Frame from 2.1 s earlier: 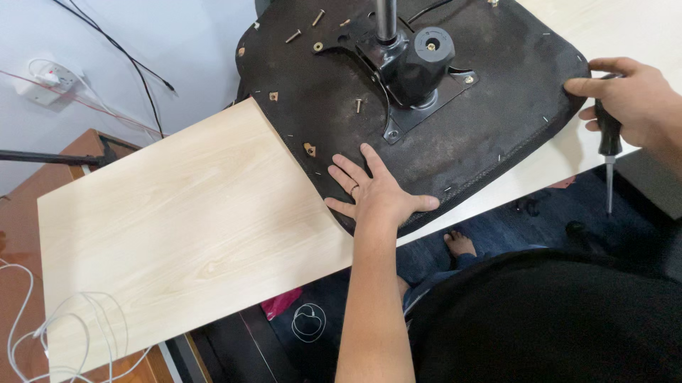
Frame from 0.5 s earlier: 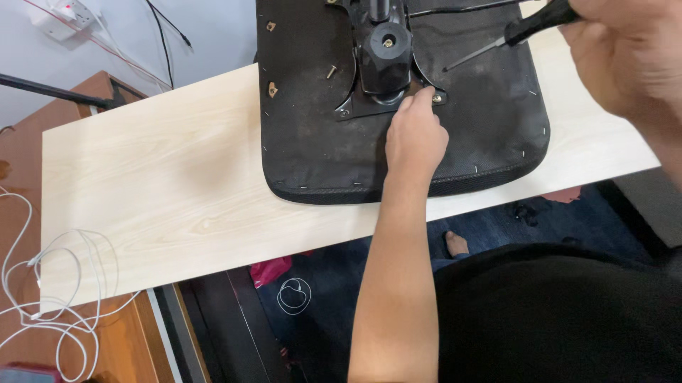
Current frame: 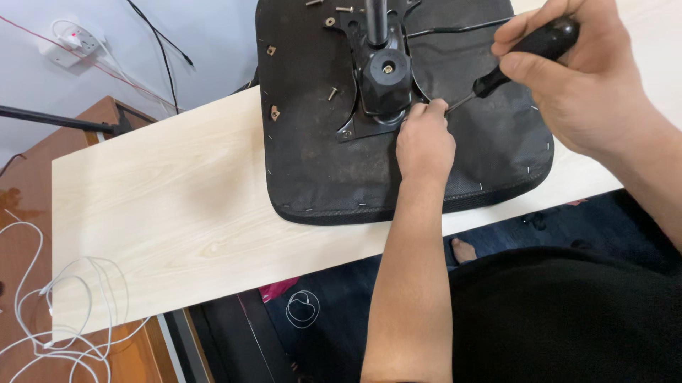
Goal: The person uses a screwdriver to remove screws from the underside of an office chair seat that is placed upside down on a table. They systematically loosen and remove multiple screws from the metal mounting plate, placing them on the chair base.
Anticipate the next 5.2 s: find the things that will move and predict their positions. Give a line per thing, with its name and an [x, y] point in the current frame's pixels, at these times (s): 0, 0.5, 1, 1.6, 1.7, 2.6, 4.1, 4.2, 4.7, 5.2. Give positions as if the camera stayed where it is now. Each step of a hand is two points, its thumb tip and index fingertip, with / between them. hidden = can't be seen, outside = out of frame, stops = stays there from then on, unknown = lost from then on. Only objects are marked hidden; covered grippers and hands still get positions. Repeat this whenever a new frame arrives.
black-handled screwdriver: [501, 77] [490, 81] [482, 75] [487, 74] [488, 77] [467, 104] [474, 76] [475, 78] [477, 80] [485, 67]
left hand: [442, 122]/[443, 110] [442, 116]/[444, 108] [444, 121]/[443, 109] [450, 115]/[449, 114] [449, 116]/[449, 114] [444, 119]/[446, 112] [444, 118]/[444, 113] [444, 116]/[443, 114] [445, 115]/[441, 114] [464, 98]/[460, 100]
right hand: [511, 63]/[527, 37] [494, 74]/[516, 37] [474, 62]/[498, 31] [480, 72]/[502, 44] [486, 76]/[504, 46] [476, 115]/[475, 85] [479, 74]/[497, 33] [473, 76]/[491, 40] [486, 84]/[487, 49] [493, 67]/[489, 17]

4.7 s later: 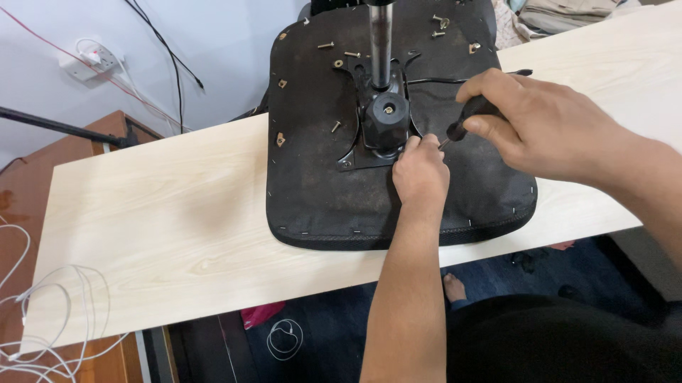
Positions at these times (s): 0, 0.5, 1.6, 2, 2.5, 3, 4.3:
black-handled screwdriver: [465, 120] [472, 110] [472, 105] [468, 108] [467, 103] [474, 102] [484, 100]
left hand: [437, 150]/[433, 148] [454, 135]/[450, 137] [460, 141]/[441, 138] [458, 143]/[443, 140] [477, 114]/[465, 99] [485, 113]/[464, 85] [494, 116]/[473, 84]
right hand: [473, 125]/[475, 95] [479, 110]/[476, 68] [484, 88]/[485, 62] [473, 105]/[484, 68] [483, 103]/[480, 72] [492, 96]/[488, 67] [494, 101]/[491, 74]

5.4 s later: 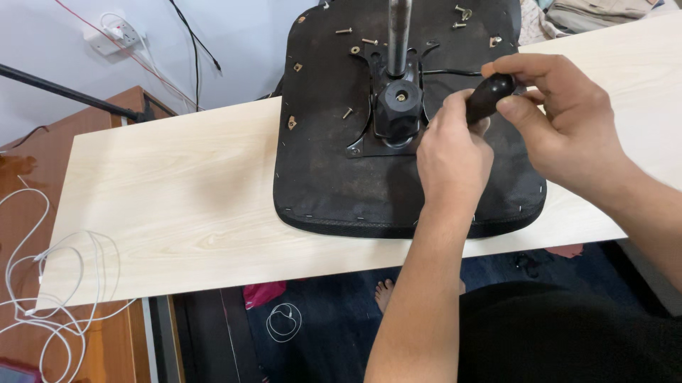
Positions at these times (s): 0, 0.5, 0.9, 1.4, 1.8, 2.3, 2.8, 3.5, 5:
black-handled screwdriver: [482, 101] [486, 103] [483, 101] [487, 102] [492, 109] stops
left hand: [483, 115]/[471, 94] [491, 114]/[476, 99] [488, 117]/[470, 99] [489, 119]/[476, 103] [501, 129]/[472, 121] [496, 132]/[478, 118] [498, 130]/[471, 118] [494, 129]/[477, 109] [496, 128]/[467, 115]
right hand: [507, 104]/[501, 73] [497, 108]/[494, 77] [498, 109]/[498, 72] [503, 100]/[507, 66] [500, 111]/[507, 79] [503, 119]/[509, 83] [507, 119]/[512, 86] [512, 109]/[514, 81] [514, 114]/[510, 82]

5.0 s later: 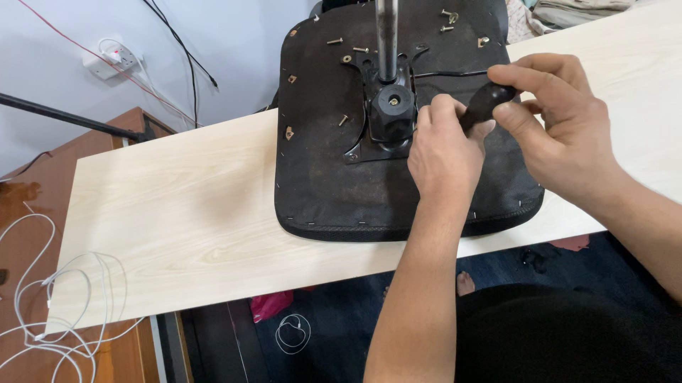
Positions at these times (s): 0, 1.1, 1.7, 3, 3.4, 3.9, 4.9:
left hand: [488, 124]/[459, 114] [492, 123]/[467, 113] [493, 120]/[474, 111] [484, 114]/[470, 94] [486, 121]/[468, 102] [487, 123]/[468, 115] [482, 119]/[475, 103]
right hand: [503, 111]/[496, 79] [495, 110]/[497, 77] [498, 92]/[501, 64] [498, 101]/[493, 72] [493, 108]/[490, 81] [498, 110]/[494, 80] [523, 99]/[513, 73]

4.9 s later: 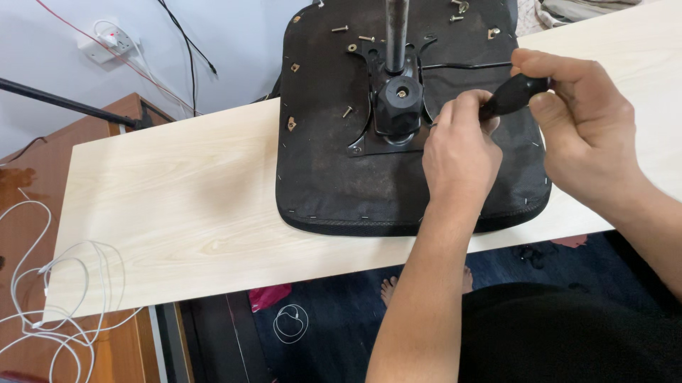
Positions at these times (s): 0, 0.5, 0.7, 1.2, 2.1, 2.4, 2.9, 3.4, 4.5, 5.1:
left hand: [491, 117]/[485, 100] [493, 117]/[492, 96] [499, 120]/[485, 106] [496, 117]/[483, 105] [505, 118]/[478, 108] [495, 114]/[491, 89] [499, 120]/[490, 96] [499, 117]/[488, 97] [502, 111]/[490, 93] [499, 108]/[490, 95]
right hand: [538, 98]/[529, 70] [527, 106]/[525, 77] [525, 108]/[524, 72] [523, 106]/[508, 76] [522, 108]/[521, 77] [538, 96]/[533, 75] [533, 96]/[529, 72] [520, 98]/[519, 65] [517, 93]/[516, 63] [512, 86]/[512, 62]

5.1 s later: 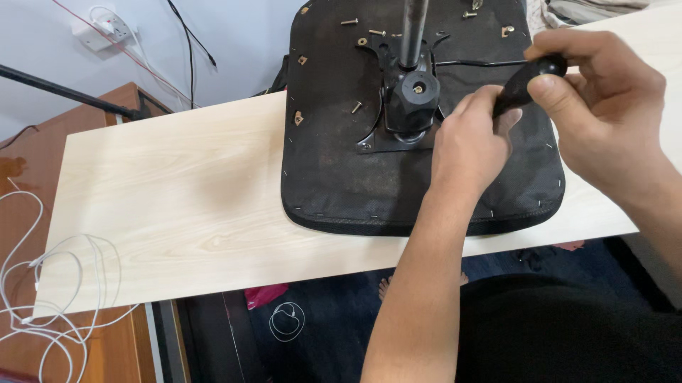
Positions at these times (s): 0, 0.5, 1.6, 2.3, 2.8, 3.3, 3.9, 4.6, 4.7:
black-handled screwdriver: [515, 91] [518, 88] [507, 91] [498, 91] [507, 87] [513, 90] [506, 103] [530, 107] [535, 116]
left hand: [516, 107]/[506, 93] [513, 109]/[504, 89] [505, 111]/[496, 93] [506, 106]/[488, 96] [500, 110]/[493, 90] [509, 109]/[494, 97] [496, 114]/[483, 97] [457, 148]/[452, 131] [457, 147]/[448, 134]
right hand: [537, 84]/[538, 58] [545, 73]/[534, 54] [531, 83]/[538, 49] [517, 88]/[520, 58] [532, 82]/[538, 51] [541, 85]/[553, 51] [545, 97]/[540, 71] [560, 103]/[579, 76] [560, 114]/[578, 80]

